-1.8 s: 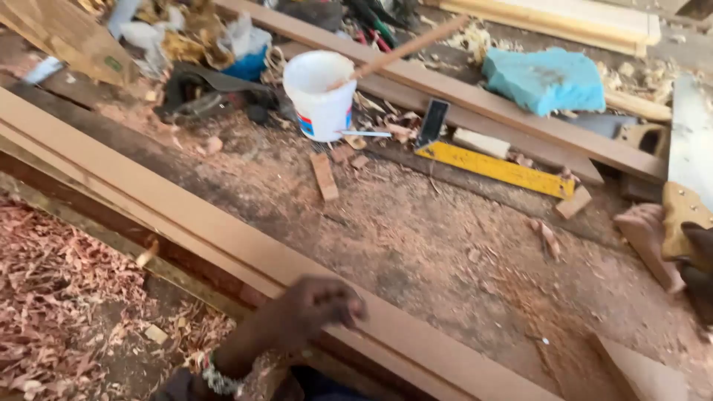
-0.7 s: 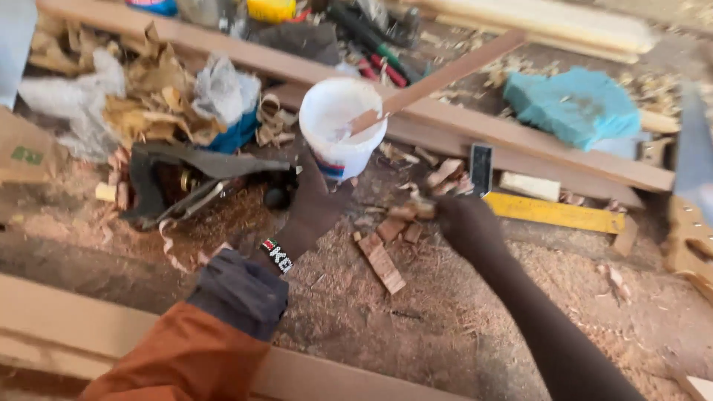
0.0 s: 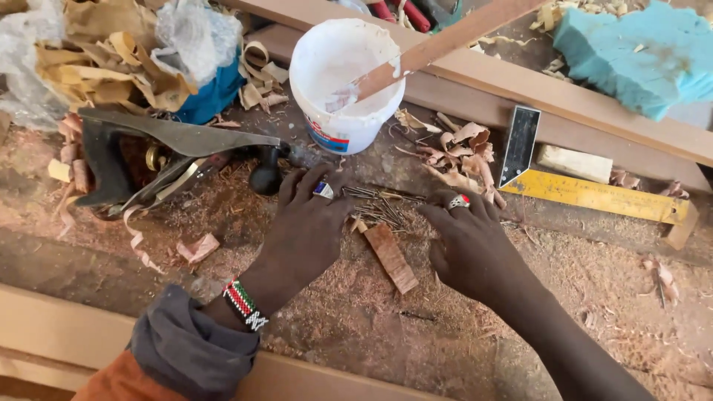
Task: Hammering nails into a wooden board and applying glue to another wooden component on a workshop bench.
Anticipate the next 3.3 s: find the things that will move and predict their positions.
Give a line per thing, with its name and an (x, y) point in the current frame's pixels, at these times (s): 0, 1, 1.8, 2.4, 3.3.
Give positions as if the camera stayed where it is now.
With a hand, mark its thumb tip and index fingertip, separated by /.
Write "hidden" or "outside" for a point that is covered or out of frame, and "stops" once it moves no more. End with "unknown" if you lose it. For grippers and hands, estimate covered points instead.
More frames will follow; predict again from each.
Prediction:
bunch of small nails: (377, 205) (377, 205) (361, 204) (368, 218) (365, 255)
left hand: (342, 219)/(351, 210) (342, 222)/(334, 233) (342, 226)/(353, 217) (364, 219)/(370, 214) (350, 232)/(397, 232)
right hand: (436, 247)/(420, 212) (384, 217)/(390, 211) (364, 226)/(360, 220) (376, 234)/(369, 221) (372, 281)/(373, 270)

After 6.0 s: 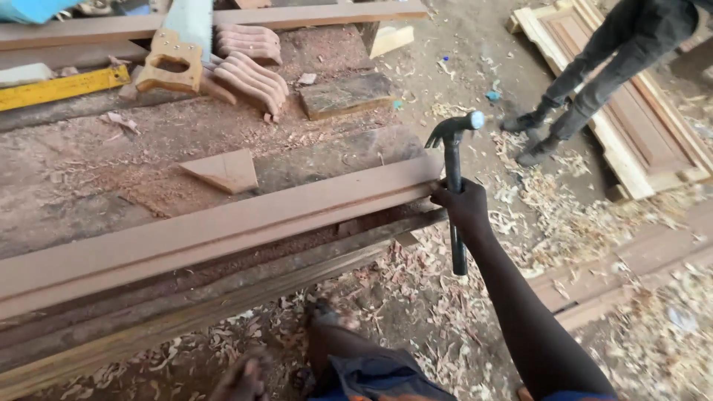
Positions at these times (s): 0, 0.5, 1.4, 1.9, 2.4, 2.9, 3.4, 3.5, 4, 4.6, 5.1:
green claw hammer: (453, 167) (491, 170) (457, 143) (491, 122) (431, 139) (411, 156) (419, 148) (421, 142) (447, 149) (473, 155) (431, 158)
bunch of small nails: hidden (391, 160) (383, 139) (380, 129) (424, 165) (426, 188) hidden hidden hidden (372, 157) (398, 177)
left hand: (265, 374)/(271, 349) (405, 153)/(403, 157) (407, 144)/(410, 136) (387, 124)/(394, 119) (420, 149)/(409, 145) (425, 179)/(424, 181) (437, 192)/(441, 190) (430, 189)/(432, 187) (394, 169)/(400, 164) (380, 152)/(384, 147) (411, 170)/(393, 159)
right hand: (433, 187)/(437, 193) (489, 194)/(490, 200) (493, 171)/(480, 150) (517, 160)/(511, 138) (444, 184)/(457, 183) (434, 193)/(447, 197) (438, 189)/(451, 194) (443, 182)/(451, 189) (479, 178)/(466, 166) (505, 187)/(493, 163) (438, 202)/(440, 198)

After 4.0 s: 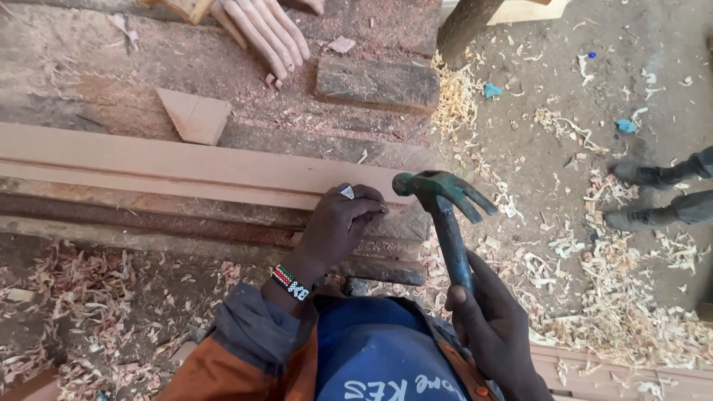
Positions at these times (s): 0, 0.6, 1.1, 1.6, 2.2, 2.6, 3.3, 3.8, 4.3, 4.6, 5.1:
green claw hammer: (446, 226) (467, 257) (421, 227) (388, 218) (370, 187) (339, 188) (332, 169) (334, 176) (293, 202) (319, 228) (306, 225)
bunch of small nails: hidden (347, 195) (350, 242) (360, 276) hidden hidden hidden (199, 138) (266, 242) hidden hidden
left hand: (376, 215)/(385, 213) (360, 193)/(367, 190) (365, 246)/(362, 214) (352, 267)/(366, 256) (303, 218)/(318, 210) (272, 154)/(277, 150) (260, 161)/(276, 143) (204, 136)/(206, 125) (282, 241)/(285, 219) (309, 276)/(317, 269) (217, 216)/(218, 216)
right hand: (457, 289)/(461, 258) (475, 327)/(489, 279) (396, 286)/(406, 280) (376, 279)/(386, 290) (362, 251)/(364, 251) (344, 239)/(361, 203) (344, 230)/(359, 190) (314, 229)/(329, 224) (290, 254)/(313, 270) (316, 277)/(331, 286) (295, 275)/(313, 252)

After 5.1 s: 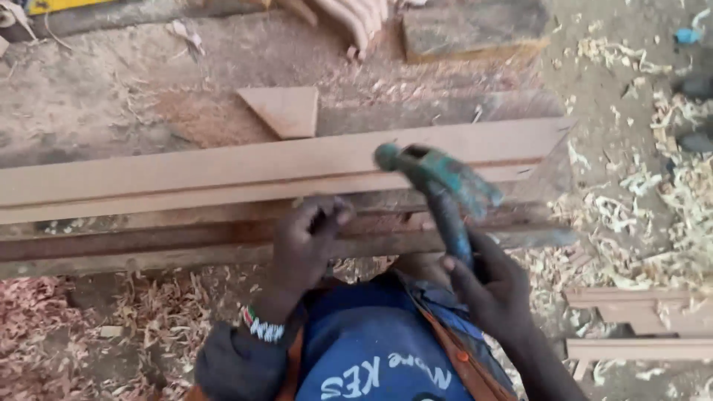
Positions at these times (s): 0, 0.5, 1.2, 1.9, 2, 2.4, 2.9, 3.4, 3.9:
green claw hammer: (443, 206) (421, 239) (435, 237) (354, 223) (354, 228) (346, 227) (340, 190) (285, 171) (286, 174)
bunch of small nails: hidden hidden hidden (314, 248) (315, 259) hidden hidden hidden (184, 138)
left hand: (351, 214)/(351, 214) (352, 191)/(357, 180) (316, 163)/(328, 155) (333, 250)/(331, 220) (324, 253)/(331, 227) (324, 286)/(346, 274) (239, 152)/(246, 148) (241, 159)/(251, 150) (198, 136)/(186, 131)
right hand: (450, 262)/(455, 234) (406, 301)/(426, 276) (428, 309)/(459, 257) (339, 276)/(347, 270) (338, 280)/(344, 275) (347, 281)/(359, 293) (343, 255)/(363, 216) (294, 237)/(309, 189) (308, 230)/(315, 184)

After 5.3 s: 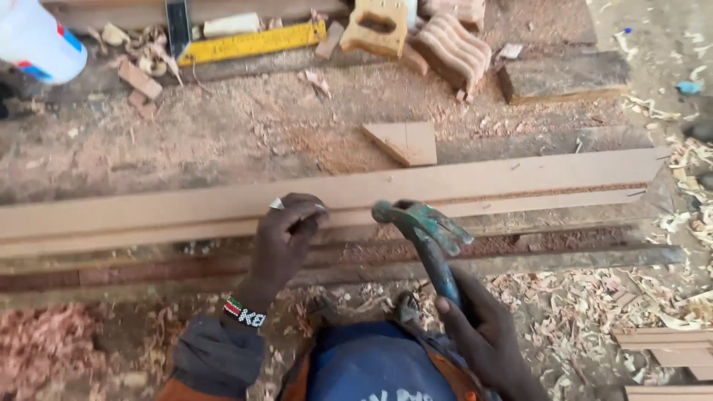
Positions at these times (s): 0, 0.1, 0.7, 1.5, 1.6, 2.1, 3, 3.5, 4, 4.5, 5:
green claw hammer: (430, 252) (422, 255) (391, 274) (331, 255) (331, 256) (364, 241) (366, 248) (376, 241) (282, 264) (285, 242) (321, 237)
bunch of small nails: hidden hidden (347, 301) (311, 294) hidden hidden hidden (247, 199) (255, 291) hidden hidden
left hand: (324, 221)/(328, 216) (321, 215)/(328, 212) (334, 277)/(344, 260) (313, 271)/(322, 269) (321, 276)/(328, 279) (321, 262)/(327, 264) (318, 221)/(332, 216) (270, 198)/(260, 194) (264, 288)/(272, 264) (245, 281)/(251, 284) (255, 187)/(262, 185)
right hand: (443, 304)/(439, 283) (428, 305)/(424, 283) (359, 317)/(371, 322) (325, 304)/(334, 307) (325, 302)/(334, 303) (354, 300)/(361, 293) (379, 314)/(389, 268) (368, 303)/(385, 274) (261, 306)/(267, 313) (273, 300)/(282, 297) (323, 288)/(344, 242)

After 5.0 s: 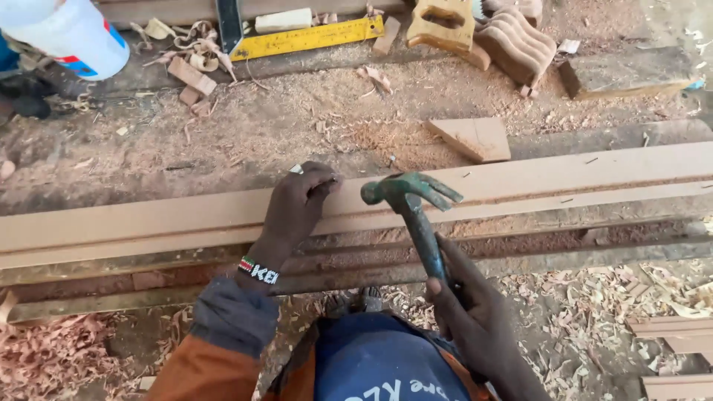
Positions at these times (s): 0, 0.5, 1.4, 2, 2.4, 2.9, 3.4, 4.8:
green claw hammer: (420, 227) (405, 190) (342, 197) (363, 202) (330, 237) (305, 240) (308, 237) (253, 252)
small nail: (336, 179) (336, 173) (299, 180) hidden hidden hidden (300, 184) (300, 184)
left hand: (336, 178)/(338, 176) (326, 177)/(329, 171) (299, 187)/(307, 184) (243, 177)/(240, 173) (318, 259)/(328, 234) (304, 275)/(312, 267) (241, 222)/(252, 212) (202, 255)/(217, 241)
right hand: (431, 278)/(440, 232) (423, 244)/(427, 197) (371, 246)/(370, 202) (360, 253)/(378, 251) (332, 277)/(337, 268) (312, 282)/(317, 283) (302, 284)/(309, 295) (232, 296)/(252, 294)

